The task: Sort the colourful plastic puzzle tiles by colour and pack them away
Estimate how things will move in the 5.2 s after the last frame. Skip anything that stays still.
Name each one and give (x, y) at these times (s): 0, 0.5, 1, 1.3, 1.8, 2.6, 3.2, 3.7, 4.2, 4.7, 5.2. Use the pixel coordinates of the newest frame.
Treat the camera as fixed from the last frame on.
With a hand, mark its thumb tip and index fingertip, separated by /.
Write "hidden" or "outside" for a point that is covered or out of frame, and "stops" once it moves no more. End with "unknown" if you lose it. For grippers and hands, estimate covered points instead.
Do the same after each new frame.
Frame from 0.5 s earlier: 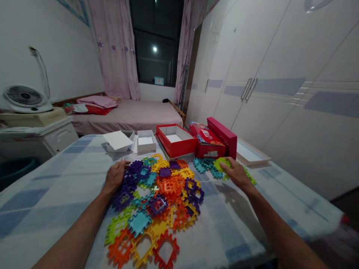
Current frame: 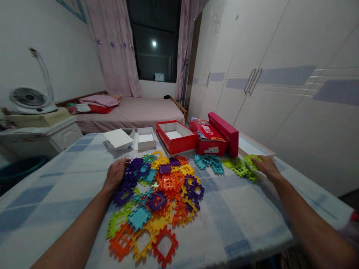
lime green puzzle tile: (235, 162) (247, 163) stops
small stack of purple puzzle tiles: (196, 194) (196, 194) (196, 194) (196, 194) (199, 197) (196, 199) (204, 196) (196, 199) (193, 198) (185, 197) (203, 189)

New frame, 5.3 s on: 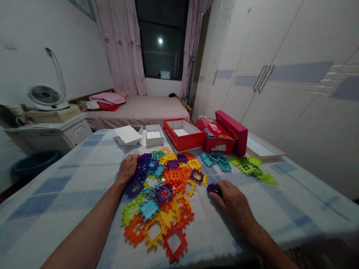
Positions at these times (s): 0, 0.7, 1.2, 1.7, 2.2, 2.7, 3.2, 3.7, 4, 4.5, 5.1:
small stack of purple puzzle tiles: (215, 190) (259, 192) (260, 195) stops
purple arch-window puzzle tile: (197, 176) (197, 176) (197, 175) (195, 178) (194, 174) (163, 192) (186, 177) (243, 188) (249, 190) stops
purple lattice puzzle tile: (164, 194) (164, 194) (164, 194) (164, 194) (164, 194) (163, 195) (186, 178) (242, 189) (250, 192) stops
right hand: (213, 191)/(214, 188) (258, 187)/(258, 185) (199, 178)/(197, 171) (196, 180)/(194, 172) (194, 171)/(193, 175) (163, 204)/(164, 192) (181, 185)/(183, 170) (237, 191)/(243, 183) (205, 173)/(203, 167) (182, 160)/(179, 157) (178, 159)/(177, 160)

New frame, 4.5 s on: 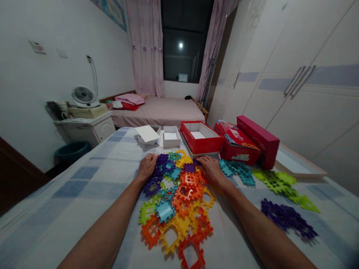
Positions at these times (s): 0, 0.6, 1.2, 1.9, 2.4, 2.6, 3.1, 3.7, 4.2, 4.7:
solid purple puzzle tile: (190, 168) (190, 166) (227, 169) (256, 197) stops
purple puzzle tile: (197, 161) (195, 164) (231, 167) hidden hidden hidden hidden hidden hidden hidden
bunch of purple puzzle tiles: (162, 161) (162, 161) (162, 161) (162, 161) (162, 161) (162, 161) (162, 157) (163, 158) (162, 156) (149, 166)
left hand: (157, 154)/(159, 158) (157, 154)/(160, 158) (156, 155)/(158, 157) (155, 152)/(160, 156) (155, 152)/(161, 157) (154, 151)/(161, 156) (148, 149)/(154, 151) (141, 148)/(149, 149) (137, 149)/(146, 149) (129, 151)/(140, 148)
right hand: (199, 165)/(195, 161) (195, 163)/(194, 165) (231, 167)/(226, 158) (219, 181)/(215, 175) (170, 170)/(171, 160) (175, 164)/(171, 155) (159, 163)/(163, 153) (163, 153)/(165, 155) (161, 157)/(161, 152) (151, 173)/(149, 161)

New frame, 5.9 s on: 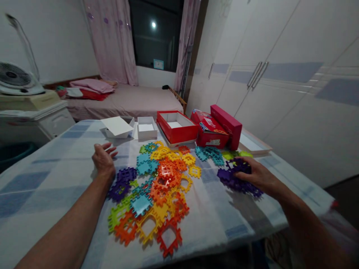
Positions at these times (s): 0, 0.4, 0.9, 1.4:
bunch of purple puzzle tiles: (241, 168) (237, 183) (225, 187) (225, 187)
right hand: (234, 172)/(232, 159) (232, 185)/(229, 174) (193, 179)/(189, 168) (117, 190)/(127, 169)

